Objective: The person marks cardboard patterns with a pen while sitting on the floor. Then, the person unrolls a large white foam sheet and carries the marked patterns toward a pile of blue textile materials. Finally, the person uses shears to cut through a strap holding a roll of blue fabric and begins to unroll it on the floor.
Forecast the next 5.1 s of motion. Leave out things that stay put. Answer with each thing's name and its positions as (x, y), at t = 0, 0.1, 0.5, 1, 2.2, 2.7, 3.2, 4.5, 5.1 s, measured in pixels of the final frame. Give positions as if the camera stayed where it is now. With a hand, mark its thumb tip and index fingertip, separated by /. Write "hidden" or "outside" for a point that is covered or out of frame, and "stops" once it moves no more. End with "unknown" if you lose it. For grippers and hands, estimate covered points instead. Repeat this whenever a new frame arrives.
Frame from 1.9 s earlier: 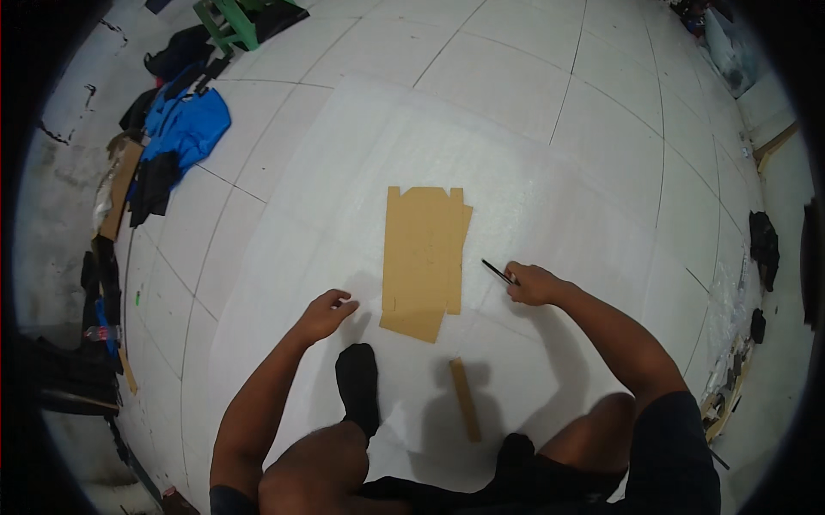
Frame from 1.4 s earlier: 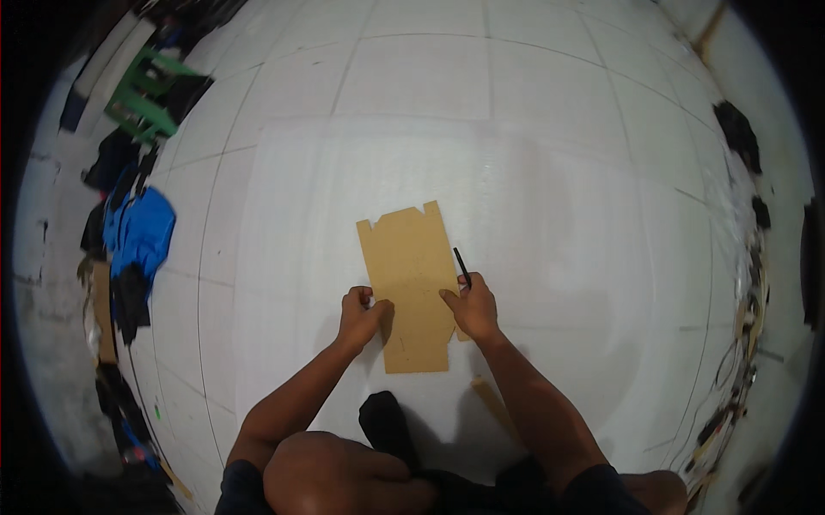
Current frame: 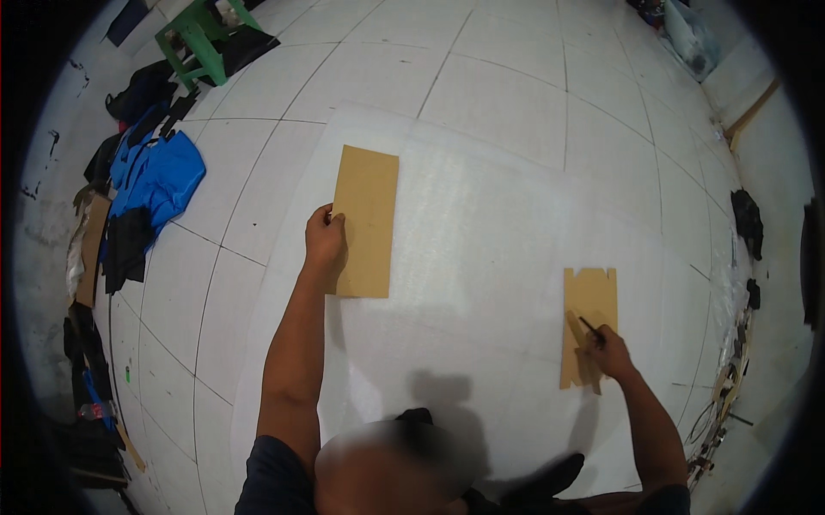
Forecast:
black pen: (592, 328) (609, 318) (655, 284) (429, 192) (364, 163) (411, 182) (356, 169) (382, 230) (384, 282)
rectangular cardboard pattern: (365, 223) (362, 216) (359, 202) (345, 202) (336, 198) (344, 194) (336, 198) (348, 181) (342, 192)
left hand: (341, 210)/(336, 202) (337, 204)/(331, 194) (331, 196)/(326, 182) (344, 237)/(325, 216) (356, 266)/(337, 239) (357, 256)/(337, 228) (346, 259)/(328, 231) (328, 220)/(307, 202) (143, 151)/(130, 144)
right hand: (584, 345)/(596, 337) (602, 335)/(616, 325) (653, 288)/(664, 291) (437, 201)/(441, 192) (364, 176)/(370, 152) (410, 183)/(420, 178) (357, 174)/(359, 154) (378, 237)/(381, 222) (379, 283)/(392, 278)

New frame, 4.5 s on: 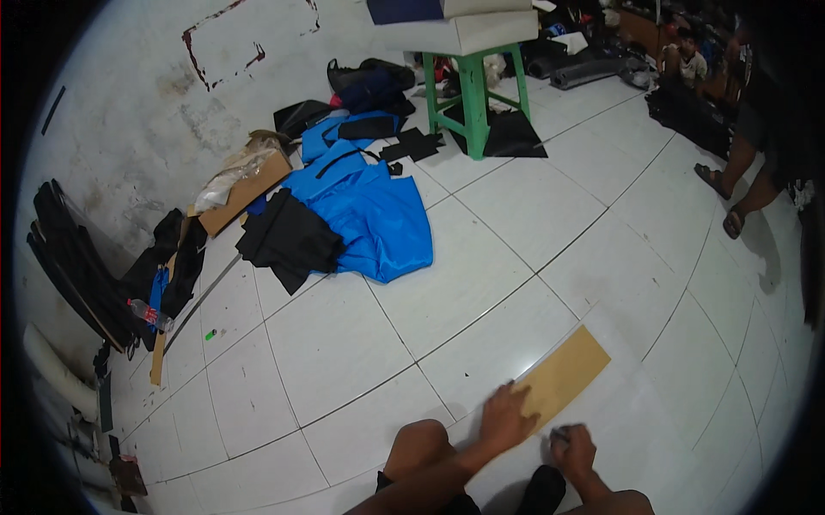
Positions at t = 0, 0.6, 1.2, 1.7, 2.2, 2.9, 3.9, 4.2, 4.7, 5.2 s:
black pen: (561, 435) (531, 469) (529, 474) (574, 357) (572, 356) (572, 358) (564, 361) (566, 362) (553, 440) (531, 471)
rectangular cardboard pattern: (562, 377) (550, 381) (547, 384) (542, 381) (541, 383) (541, 383) (545, 383) (547, 383) (553, 379) (553, 377)
left hand: (532, 409)/(525, 382) (393, 211)/(375, 180) (521, 436)/(522, 413) (525, 445)/(529, 412) (527, 447)/(532, 415) (527, 447)/(531, 414) (524, 444)/(529, 412) (526, 441)/(530, 409) (529, 435)/(528, 406) (536, 420)/(531, 403)
right hand: (554, 438)/(564, 428) (527, 469)/(539, 469) (528, 476)/(533, 471) (572, 362)/(584, 343) (567, 362)/(582, 338) (566, 363)/(583, 340) (563, 362)/(581, 344) (564, 363)/(582, 344) (547, 440)/(555, 442) (530, 476)/(538, 470)

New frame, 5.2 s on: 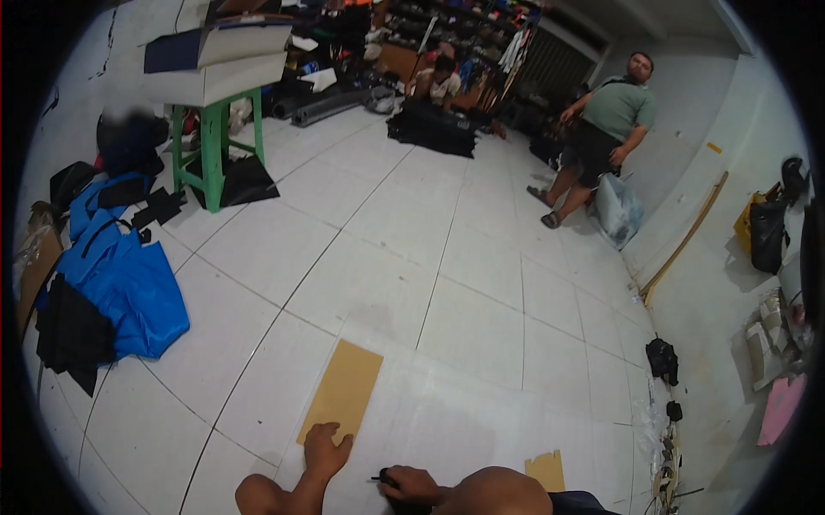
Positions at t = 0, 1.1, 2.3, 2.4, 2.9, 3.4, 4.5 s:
black pen: (382, 479) (384, 473) (382, 472) (382, 473) (381, 471) (376, 474) (554, 501)
rectangular cardboard pattern: (342, 393) (342, 395) (342, 396) (342, 396) (343, 395) (337, 402) (323, 395)
notched cardboard pattern: (545, 473) (545, 473) (545, 473) (545, 473) (545, 473) (545, 473) (532, 495)
left hand: (349, 436)/(335, 423) (352, 436)/(341, 428) (353, 441)/(342, 434) (354, 441)/(342, 434) (356, 441)/(344, 433) (340, 445)/(330, 438) (290, 429)/(277, 417)
right hand: (384, 483)/(388, 475) (384, 479)/(391, 465) (380, 477)/(390, 466) (381, 477)/(390, 467) (380, 475)/(390, 465) (386, 484)/(386, 469) (534, 505)/(563, 497)

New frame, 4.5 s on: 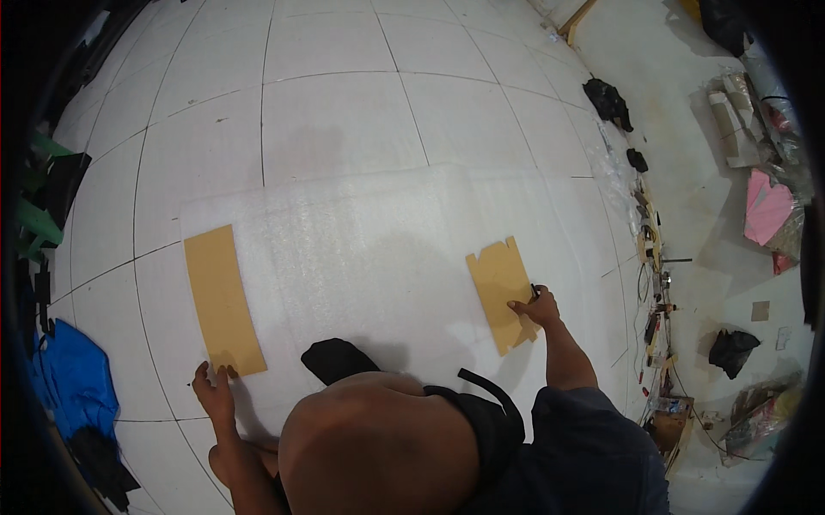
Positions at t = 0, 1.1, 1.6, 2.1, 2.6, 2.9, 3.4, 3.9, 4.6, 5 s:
rectangular cardboard pattern: (223, 303) (198, 296) (205, 265) (502, 211) (607, 265) (602, 290) (634, 368) (656, 452) (652, 477) (656, 471)
notched cardboard pattern: (503, 295) (325, 186) (234, 237) (557, 188) (640, 278) (633, 301) (652, 381) (664, 467) (654, 487) (657, 480)
narrow cardboard strip: (526, 324) (405, 264) (321, 306) (572, 240) (622, 310) (611, 339) (634, 413) (645, 492) (642, 504) (648, 496)
left hand: (219, 364)/(206, 359) (204, 347)/(199, 341) (250, 348)/(244, 331) (296, 405)/(243, 390) (267, 385)/(240, 375) (302, 369)/(278, 358) (362, 343)/(344, 340) (548, 425)/(526, 422) (602, 507)/(590, 512) (667, 468)/(660, 463)
right hand: (513, 303)/(543, 282) (382, 220)/(370, 210) (279, 274)/(277, 272) (564, 203)/(560, 192) (635, 287)/(631, 284) (623, 312)/(617, 311) (642, 395)/(630, 397) (654, 479)/(644, 480) (648, 494)/(641, 494) (654, 486)/(646, 488)

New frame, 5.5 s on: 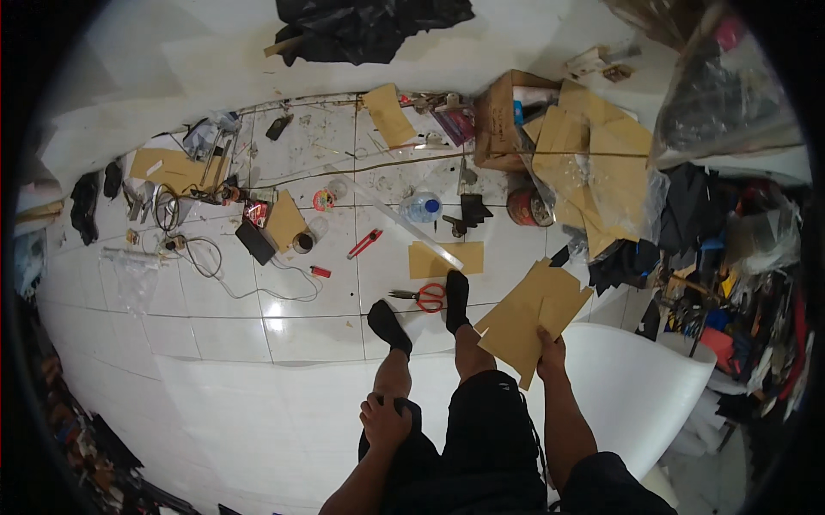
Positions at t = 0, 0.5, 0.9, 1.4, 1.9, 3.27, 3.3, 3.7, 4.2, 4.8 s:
rectangular cardboard pattern: (511, 313) (510, 282) (492, 260) (492, 247) stops
notched cardboard pattern: (535, 319) (534, 292) (512, 263) (503, 245) (489, 251) stops
narrow cardboard strip: (532, 355) (533, 331) (519, 304) (516, 272) hidden hidden hidden hidden hidden hidden
left hand: (404, 405)/(388, 392) (401, 387)/(385, 376) (432, 409)/(419, 407) (455, 412)/(448, 417) (456, 407)/(450, 414) (412, 397)/(416, 399) (407, 397)/(411, 398) (385, 404)/(393, 402) (467, 371)/(475, 358) (422, 303)/(421, 281)
right hand: (540, 323)/(542, 318) (538, 300)/(539, 296) (517, 271)/(516, 267) (507, 256)/(508, 255) (513, 246)/(515, 240) (421, 325)/(418, 316) (408, 321)/(405, 313) (330, 340)/(327, 326) (262, 377)/(260, 369) (317, 414)/(312, 409)

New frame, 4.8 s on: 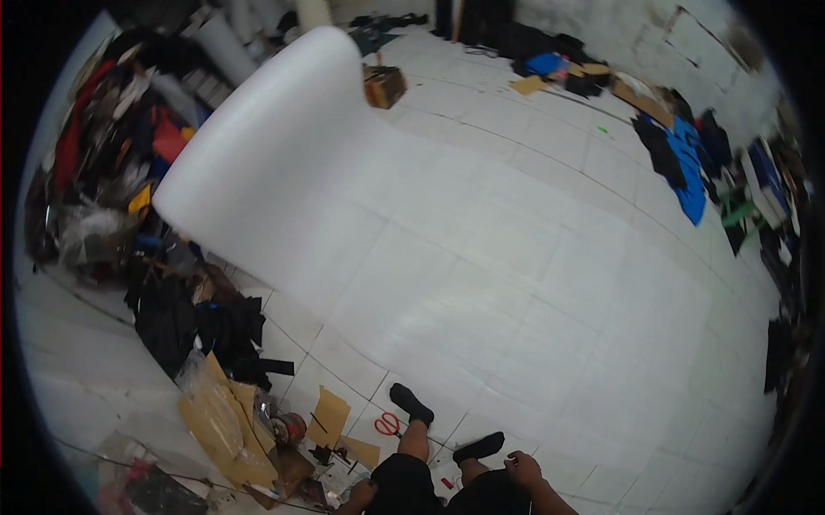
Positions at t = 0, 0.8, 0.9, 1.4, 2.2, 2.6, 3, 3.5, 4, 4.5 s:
roll of white foam sheet: (264, 142) (264, 142) (264, 142) (264, 142) (269, 151) (269, 150) (288, 150) (286, 151) (282, 146) (265, 146)
left hand: (377, 481)/(373, 484) (279, 406)/(279, 408) (251, 395)/(252, 397) (198, 250)/(193, 245) (197, 166)/(194, 169) (204, 167)/(199, 158) (195, 157)/(189, 153) (202, 150)/(205, 150) (205, 156)/(205, 150) (175, 196)/(167, 197)
right hand: (504, 459)/(510, 453) (436, 346)/(446, 342) (415, 340)/(425, 336) (354, 301)/(367, 301) (289, 313)/(302, 320) (278, 326)/(293, 337) (263, 339)/(276, 352) (254, 336)/(268, 349) (257, 326)/(269, 337) (260, 345)/(269, 355)

